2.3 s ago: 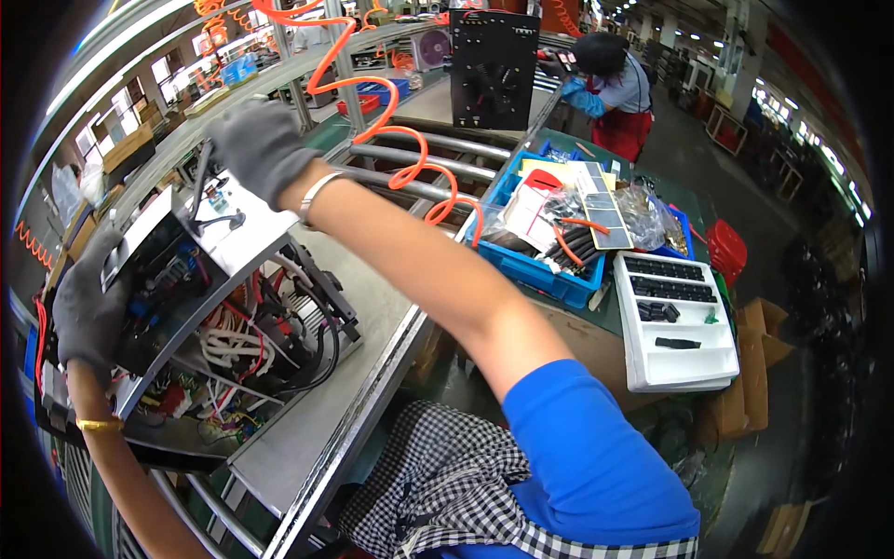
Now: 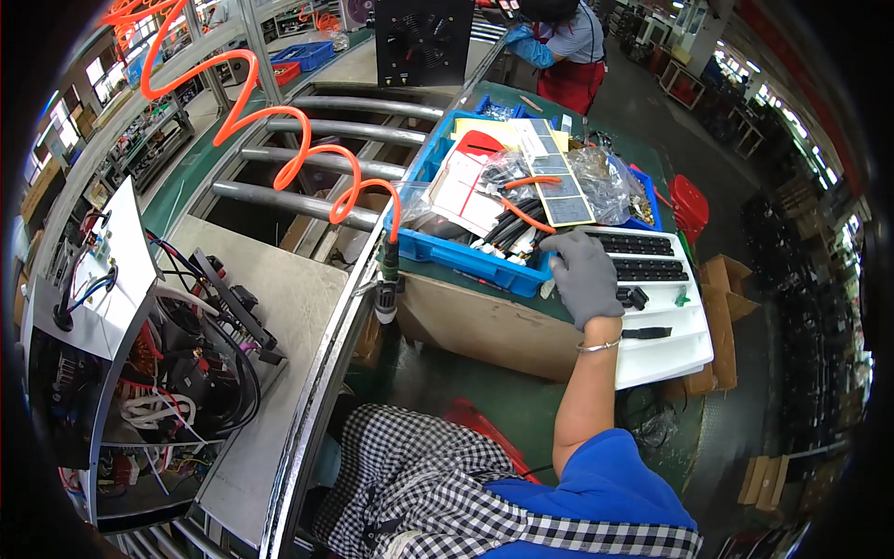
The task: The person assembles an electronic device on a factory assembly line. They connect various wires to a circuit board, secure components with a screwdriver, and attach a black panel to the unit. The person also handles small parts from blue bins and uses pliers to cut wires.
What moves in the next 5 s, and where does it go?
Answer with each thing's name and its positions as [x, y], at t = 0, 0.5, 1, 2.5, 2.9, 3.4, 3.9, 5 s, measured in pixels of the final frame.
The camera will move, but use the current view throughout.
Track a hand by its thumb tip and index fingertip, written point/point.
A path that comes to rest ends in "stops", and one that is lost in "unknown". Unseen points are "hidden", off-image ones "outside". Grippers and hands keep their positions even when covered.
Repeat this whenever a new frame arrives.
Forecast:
open metal device chassis with wiring: [126, 349] [126, 349] hidden [90, 308] [91, 314] [114, 293] [114, 293] [50, 391]
right hand: [552, 260]/[544, 246] [541, 247]/[526, 241] [564, 275]/[556, 259] [506, 254]/[509, 246] [506, 257]/[515, 250] [515, 259]/[518, 253] [525, 305]/[524, 305] [402, 386]/[397, 372]

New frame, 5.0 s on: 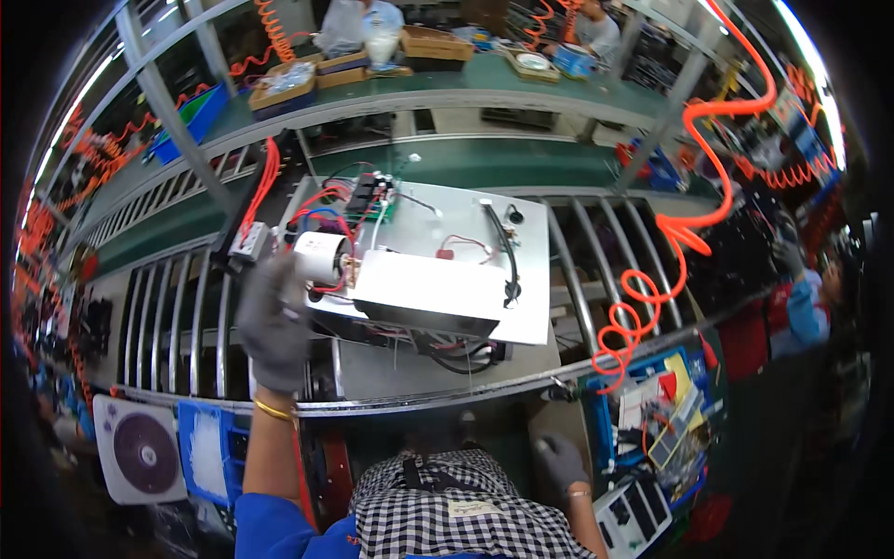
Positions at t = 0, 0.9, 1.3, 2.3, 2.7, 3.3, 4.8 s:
open metal device chassis with wiring: [412, 266] [376, 258] [381, 293] stops
left hand: [293, 282]/[289, 259] [214, 181]/[210, 178] [213, 166]/[205, 164] [432, 424]/[428, 417] [439, 418]/[438, 411] [479, 421]/[490, 410] [208, 425]/[179, 418]
right hand: [539, 443]/[541, 434] [519, 344]/[500, 353] [470, 392]/[453, 393] [636, 436]/[642, 438] [682, 429]/[683, 432] [662, 430]/[662, 431] [447, 473]/[444, 463]

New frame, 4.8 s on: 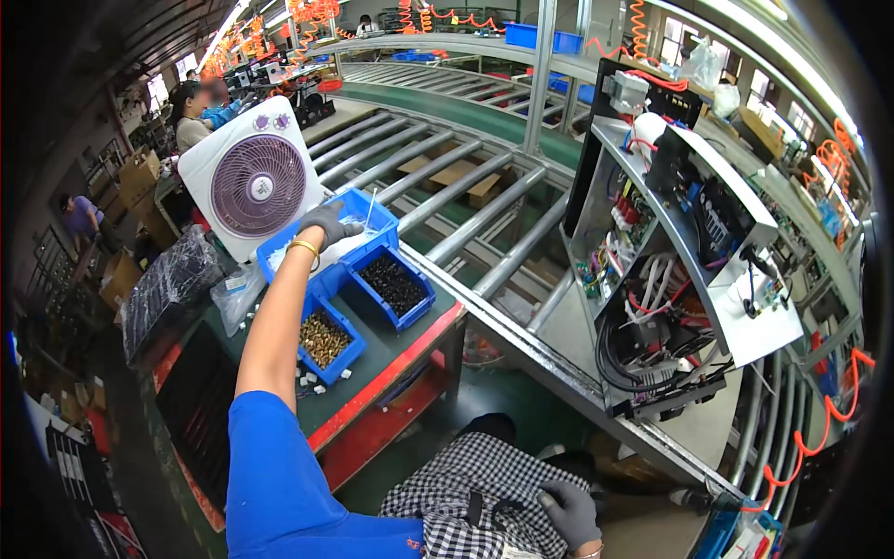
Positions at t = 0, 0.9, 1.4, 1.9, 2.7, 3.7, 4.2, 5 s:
white zip ties: [349, 224] [336, 192] [298, 215] [304, 233] [370, 170] [592, 337] [667, 405] [717, 397]
left hand: [362, 230]/[337, 203] [336, 165]/[339, 173] [301, 221]/[291, 219] [315, 238]/[301, 232] [383, 173]/[384, 154] [668, 391]/[659, 365] [675, 386]/[668, 391] [678, 385]/[672, 376]
right hand: [541, 498]/[546, 487] [526, 482]/[531, 472] [524, 480]/[529, 471] [521, 481]/[527, 473] [539, 469]/[541, 460] [691, 466]/[685, 457] [685, 396]/[687, 386] [724, 398]/[730, 390]

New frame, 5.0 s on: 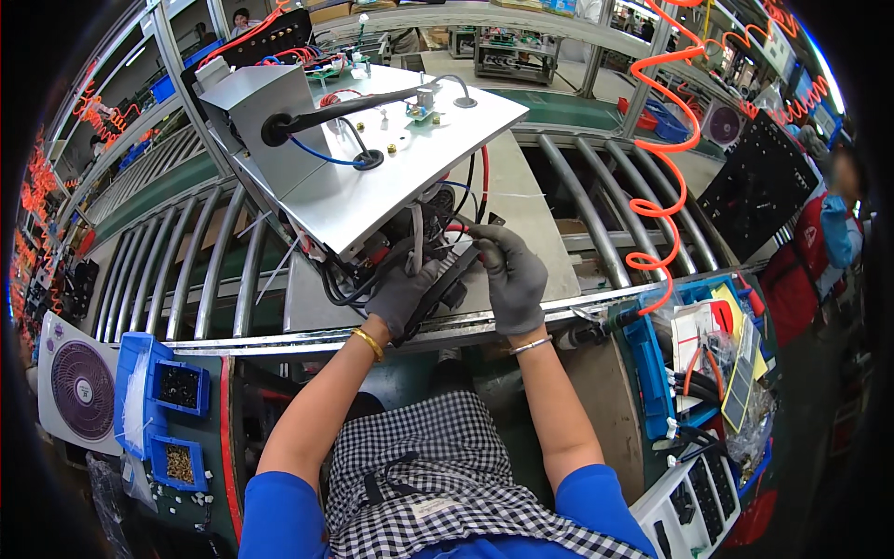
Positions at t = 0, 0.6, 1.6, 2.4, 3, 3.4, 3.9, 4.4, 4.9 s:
left hand: [439, 264]/[433, 258] [439, 261]/[432, 260] [438, 253]/[426, 255] [427, 250]/[415, 258] [435, 260]/[430, 252] stops
right hand: [482, 243]/[483, 231] [436, 242]/[437, 230] [439, 272]/[448, 260] [440, 266]/[441, 262] [442, 275]/[449, 270] [457, 287]/[461, 280] [450, 259]/[452, 247] [445, 268]/[449, 236] [446, 255]/[445, 238]

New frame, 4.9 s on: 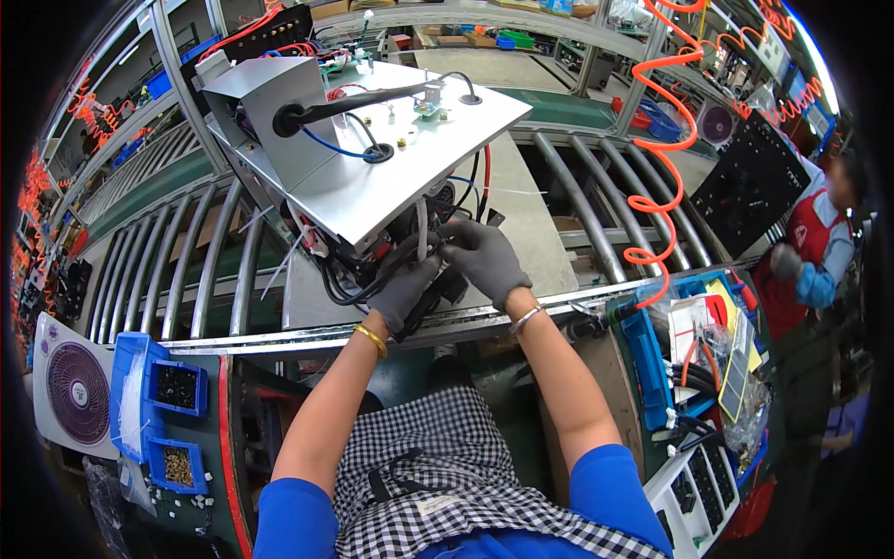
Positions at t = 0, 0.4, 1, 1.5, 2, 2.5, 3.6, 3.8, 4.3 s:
white zip ties: hidden hidden [421, 309] [442, 309] [438, 310] [415, 340] [429, 276] [426, 282] [430, 284]
left hand: [436, 259]/[437, 256] [440, 255]/[443, 250] [424, 262]/[431, 264] [430, 232]/[433, 254] [431, 241]/[434, 258] [403, 343]/[403, 301] [413, 280]/[414, 268] [413, 282]/[402, 281] [417, 271]/[418, 292]
right hand: [447, 250]/[445, 233] [447, 251]/[447, 244] [446, 237]/[446, 228] [451, 251]/[451, 247] [450, 254]/[454, 245] [425, 336]/[423, 328] [442, 269]/[439, 266] [444, 281]/[445, 271] [444, 297]/[443, 284]

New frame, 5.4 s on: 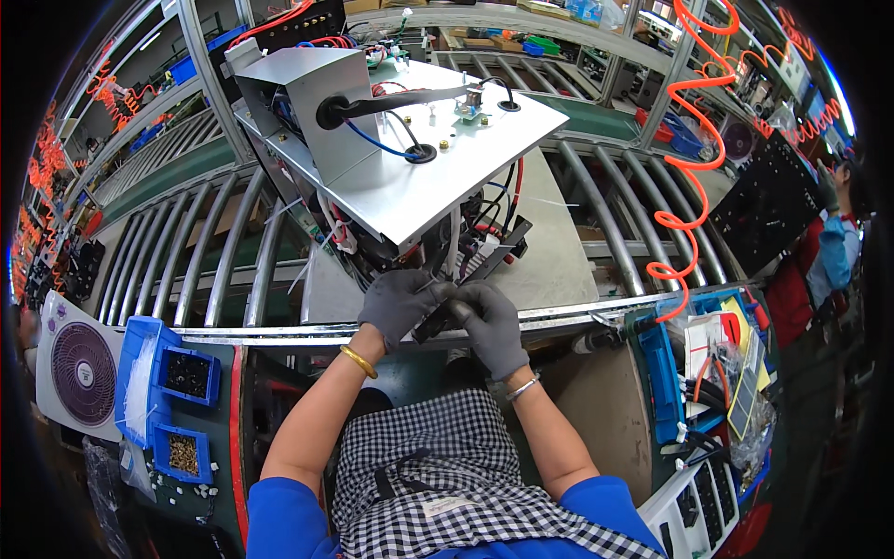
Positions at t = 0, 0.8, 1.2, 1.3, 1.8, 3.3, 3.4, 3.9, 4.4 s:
white zip ties: [439, 285] [447, 293] [439, 312] [426, 331] [405, 341] [412, 309] [416, 306] [416, 306] [398, 313]
left hand: [446, 290]/[430, 297] [433, 284]/[427, 284] [427, 308]/[427, 288] [400, 317]/[412, 301] [373, 314]/[395, 306] [409, 302]/[418, 316] [410, 300]/[420, 310] [418, 301]/[425, 309] [379, 304]/[385, 303]
right hand: [455, 308]/[456, 299] [465, 297]/[456, 296] [446, 320]/[444, 303] [432, 346]/[436, 316] [435, 353]/[426, 334] [419, 284]/[410, 277] [421, 284]/[414, 275] [412, 276]/[416, 273] [397, 276]/[402, 275]

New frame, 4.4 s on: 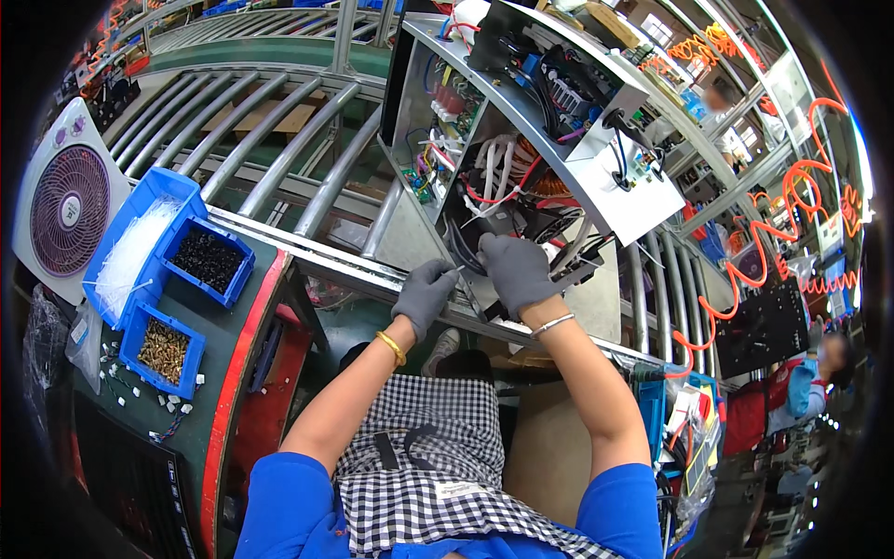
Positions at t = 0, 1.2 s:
white zip ties: [467, 286] [475, 265]
left hand: [454, 271]/[456, 272] [470, 264]/[471, 253]

